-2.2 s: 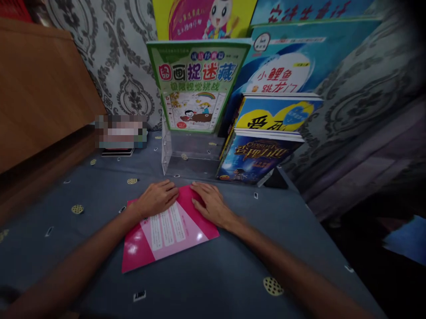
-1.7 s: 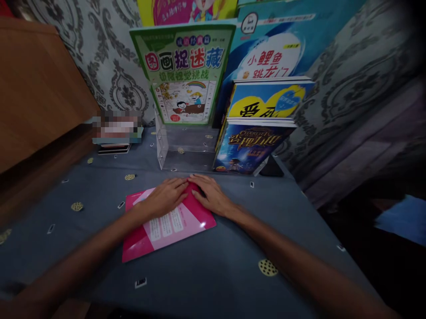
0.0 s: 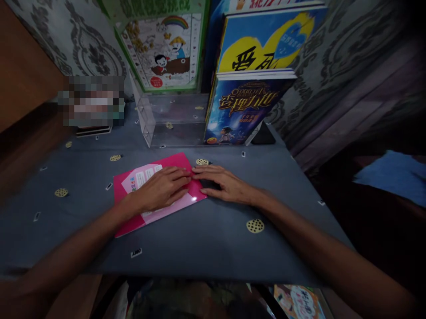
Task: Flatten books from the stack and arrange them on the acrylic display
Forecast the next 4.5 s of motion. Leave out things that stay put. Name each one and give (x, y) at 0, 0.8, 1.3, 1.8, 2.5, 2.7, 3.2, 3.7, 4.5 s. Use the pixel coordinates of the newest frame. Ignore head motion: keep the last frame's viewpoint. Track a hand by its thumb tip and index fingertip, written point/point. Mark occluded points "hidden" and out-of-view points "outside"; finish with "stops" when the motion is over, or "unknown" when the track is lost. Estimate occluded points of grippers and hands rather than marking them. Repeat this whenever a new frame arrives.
pink picture book with fox and tiger cover: (158, 192) (158, 191) (158, 191) (156, 192) (154, 187) (154, 186) (154, 189) (159, 193) (170, 180)
left hand: (188, 190)/(193, 182) (195, 208)/(200, 193) (193, 208)/(204, 196) (170, 180)/(177, 167) (188, 195)/(184, 189) (186, 191)/(181, 193) (185, 187)/(181, 191) (160, 170)/(155, 166) (157, 162)/(155, 163)
right hand: (200, 191)/(189, 179) (203, 201)/(191, 181) (205, 200)/(194, 184) (205, 190)/(194, 179) (205, 186)/(194, 178) (207, 179)/(196, 173) (207, 178)/(202, 179) (200, 184)/(192, 183) (203, 161)/(196, 160)

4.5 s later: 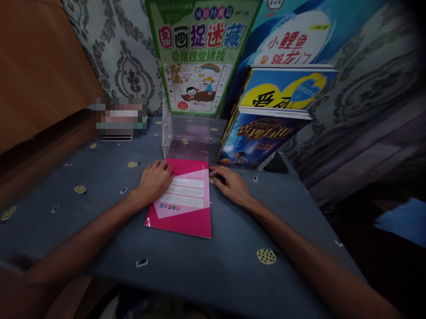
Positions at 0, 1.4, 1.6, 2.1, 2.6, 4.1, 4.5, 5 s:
left hand: (172, 174)/(169, 174) (201, 188)/(210, 186) (202, 189)/(210, 186) (203, 191)/(207, 190) (205, 201)/(210, 200) (207, 234)/(205, 229) (201, 240)/(204, 230) (167, 211)/(174, 196)
right hand: (215, 179)/(209, 178) (217, 182)/(202, 176) (217, 182)/(203, 177) (220, 194)/(203, 192) (219, 195)/(204, 192) (210, 208)/(204, 205) (206, 218)/(200, 189) (200, 239)/(194, 198)

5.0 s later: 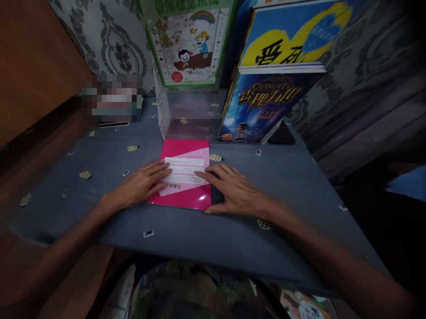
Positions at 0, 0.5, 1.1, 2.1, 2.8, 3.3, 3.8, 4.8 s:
pink picture book with fox and tiger cover: (183, 171) (182, 173) (181, 180) (179, 224) (184, 197) (204, 156) (204, 148) (189, 177)
left hand: (169, 188)/(175, 174) (162, 187)/(168, 173) (159, 183)/(166, 169) (155, 212)/(168, 198) (148, 197)/(165, 180) (154, 136)/(176, 141) (164, 134)/(182, 137) (172, 143)/(177, 146)
right hand: (202, 211)/(194, 174) (204, 212)/(196, 184) (204, 224)/(194, 201) (203, 273)/(189, 261) (219, 207)/(215, 209) (243, 143)/(245, 168) (242, 143)/(235, 155) (212, 155)/(207, 151)

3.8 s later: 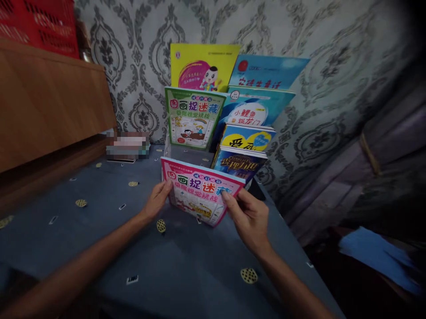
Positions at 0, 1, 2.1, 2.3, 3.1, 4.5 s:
pink picture book with fox and tiger cover: (198, 193) (183, 213) (183, 222) stops
left hand: (171, 178)/(181, 182) (174, 185)/(175, 188) (169, 201)/(170, 190) (170, 201)/(171, 191) (168, 198)/(172, 191) (165, 196)/(171, 190)
right hand: (222, 194)/(218, 201) (203, 200)/(199, 196) (192, 212)/(190, 208) (194, 211)/(196, 205) (204, 211)/(200, 206) (161, 204)/(167, 187)

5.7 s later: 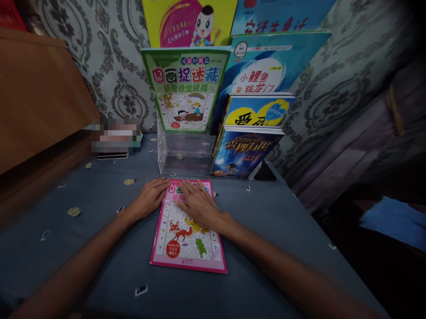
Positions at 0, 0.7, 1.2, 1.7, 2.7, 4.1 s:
right hand: (175, 201)/(177, 185) (209, 192)/(200, 185) (214, 193)/(201, 189) (222, 204)/(204, 196) (235, 251)/(212, 242) (232, 269)/(221, 264)

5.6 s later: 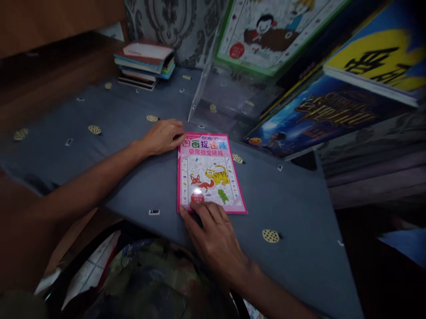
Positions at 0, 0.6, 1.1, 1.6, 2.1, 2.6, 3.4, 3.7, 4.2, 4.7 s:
pink picture book with fox and tiger cover: (208, 171) (208, 171) (208, 171) (208, 171) (208, 171) (208, 171) (209, 178) (211, 177) (206, 180) (234, 155)
left hand: (186, 136)/(178, 143) (176, 144)/(185, 138) (174, 151)/(184, 144) (174, 166)/(186, 158) (174, 197)/(189, 188) (173, 209)/(191, 202) (180, 172)/(184, 155) (184, 162)/(184, 142) (197, 155)/(193, 153) (201, 126)/(203, 123)
right hand: (191, 220)/(179, 209) (188, 220)/(180, 209) (189, 221)/(179, 209) (189, 221)/(179, 209) (189, 221)/(179, 209) (210, 223)/(199, 214) (233, 173)/(226, 165) (238, 175)/(228, 167) (237, 173)/(236, 158) (289, 155)/(260, 154)

